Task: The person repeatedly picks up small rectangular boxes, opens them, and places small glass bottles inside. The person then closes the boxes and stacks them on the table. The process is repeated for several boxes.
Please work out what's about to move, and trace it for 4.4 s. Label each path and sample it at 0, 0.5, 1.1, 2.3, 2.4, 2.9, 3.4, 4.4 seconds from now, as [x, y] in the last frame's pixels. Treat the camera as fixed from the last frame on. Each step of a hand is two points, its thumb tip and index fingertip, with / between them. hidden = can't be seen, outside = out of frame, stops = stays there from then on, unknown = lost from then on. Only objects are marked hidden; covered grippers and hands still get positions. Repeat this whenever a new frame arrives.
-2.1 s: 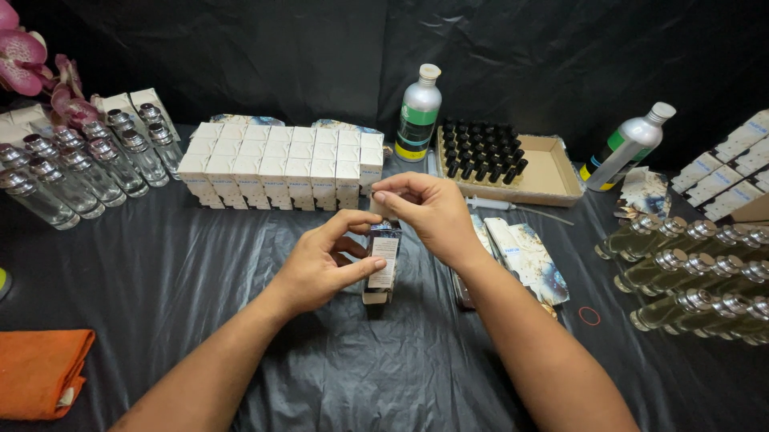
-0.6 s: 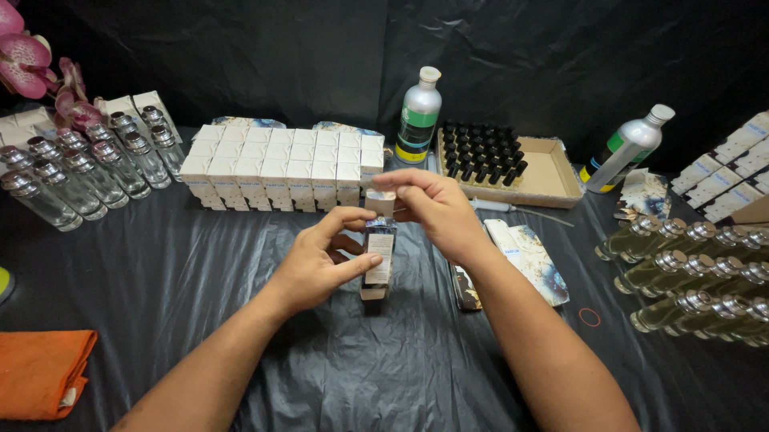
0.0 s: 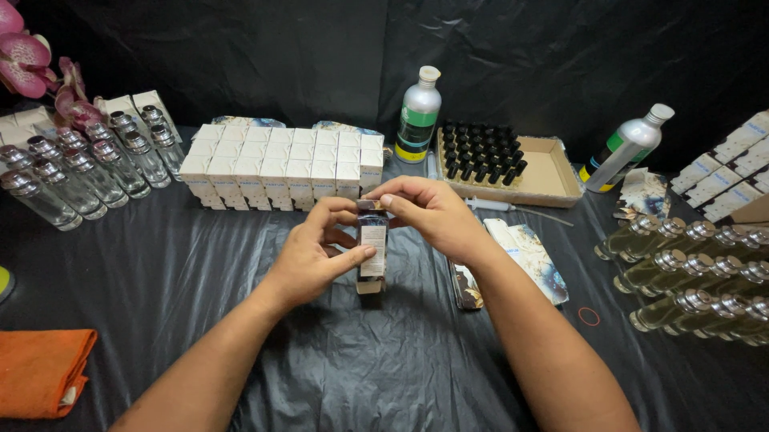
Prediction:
small printed perfume box: [373, 250] [369, 250] [354, 222] [373, 235] [370, 236] [364, 233] [366, 239] [377, 252]
left hand: [369, 252]/[358, 209] [362, 247]/[345, 202] [349, 221]/[340, 182] [369, 257]/[363, 197] [370, 250]/[357, 189] [362, 242]/[347, 188] [368, 247]/[361, 200] [378, 261]/[374, 218]
right hand: [381, 198]/[366, 192] [375, 211]/[362, 205] [358, 258]/[358, 192] [366, 237]/[372, 154] [365, 227]/[384, 154] [365, 224]/[361, 199] [366, 229]/[371, 205] [375, 203]/[369, 193]

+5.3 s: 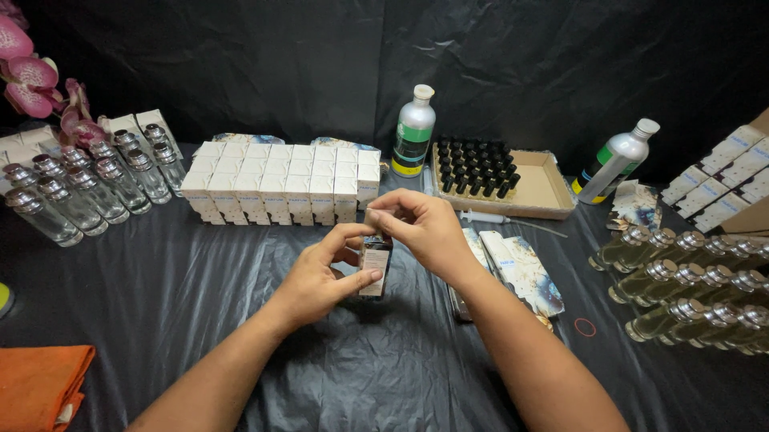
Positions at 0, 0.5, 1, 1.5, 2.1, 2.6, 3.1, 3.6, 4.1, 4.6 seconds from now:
small printed perfume box: [375, 265] [372, 262] [362, 254] [363, 247] [364, 247] [368, 249] [366, 249] [365, 253] [358, 241] [354, 240]
small glass bottle with black cap: [513, 181] [513, 181] [513, 181] [513, 181] [517, 182] [519, 182] [508, 146] [369, 208] hidden hidden
left hand: [375, 274]/[372, 231] [374, 272]/[369, 226] [368, 266]/[369, 221] [364, 259]/[340, 198] [361, 259]/[347, 209] [364, 263]/[350, 212] [363, 259]/[347, 210] [363, 260]/[351, 208] [358, 250]/[347, 210] [356, 246]/[336, 191]
right hand: [372, 219]/[367, 207] [392, 213]/[367, 198] [366, 237]/[361, 186] [376, 219]/[364, 180] [448, 169]/[452, 142] [514, 180]/[517, 171] [518, 133]/[525, 121] [376, 190]/[379, 171] [358, 216]/[359, 196] [355, 227]/[356, 211]

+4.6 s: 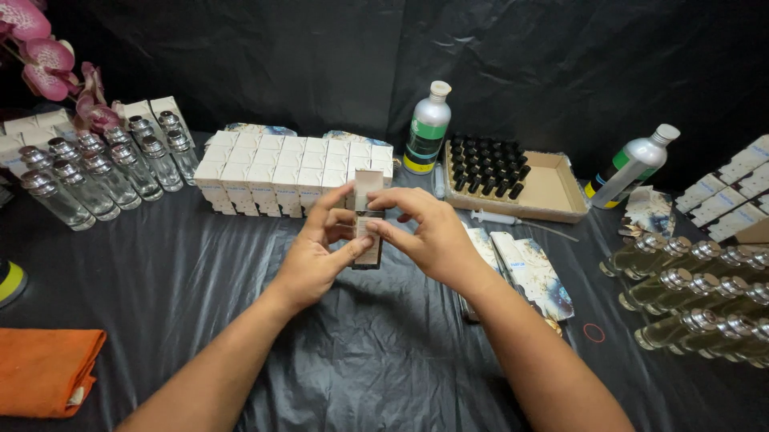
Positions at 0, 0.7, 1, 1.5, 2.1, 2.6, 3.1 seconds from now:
small printed perfume box: [368, 236] [368, 241] [370, 239] [367, 239] [363, 231] [370, 226] [371, 217]
left hand: [369, 242]/[351, 185] [368, 243]/[361, 204] [366, 245]/[345, 203] [365, 243]/[343, 197] [368, 234]/[343, 195] [367, 244]/[349, 202] [365, 235]/[365, 215]
right hand: [370, 223]/[371, 206] [377, 216]/[382, 169] [386, 199]/[374, 187] [377, 214]/[369, 209] [360, 227]/[361, 201] [361, 229]/[372, 202] [382, 211]/[389, 183]

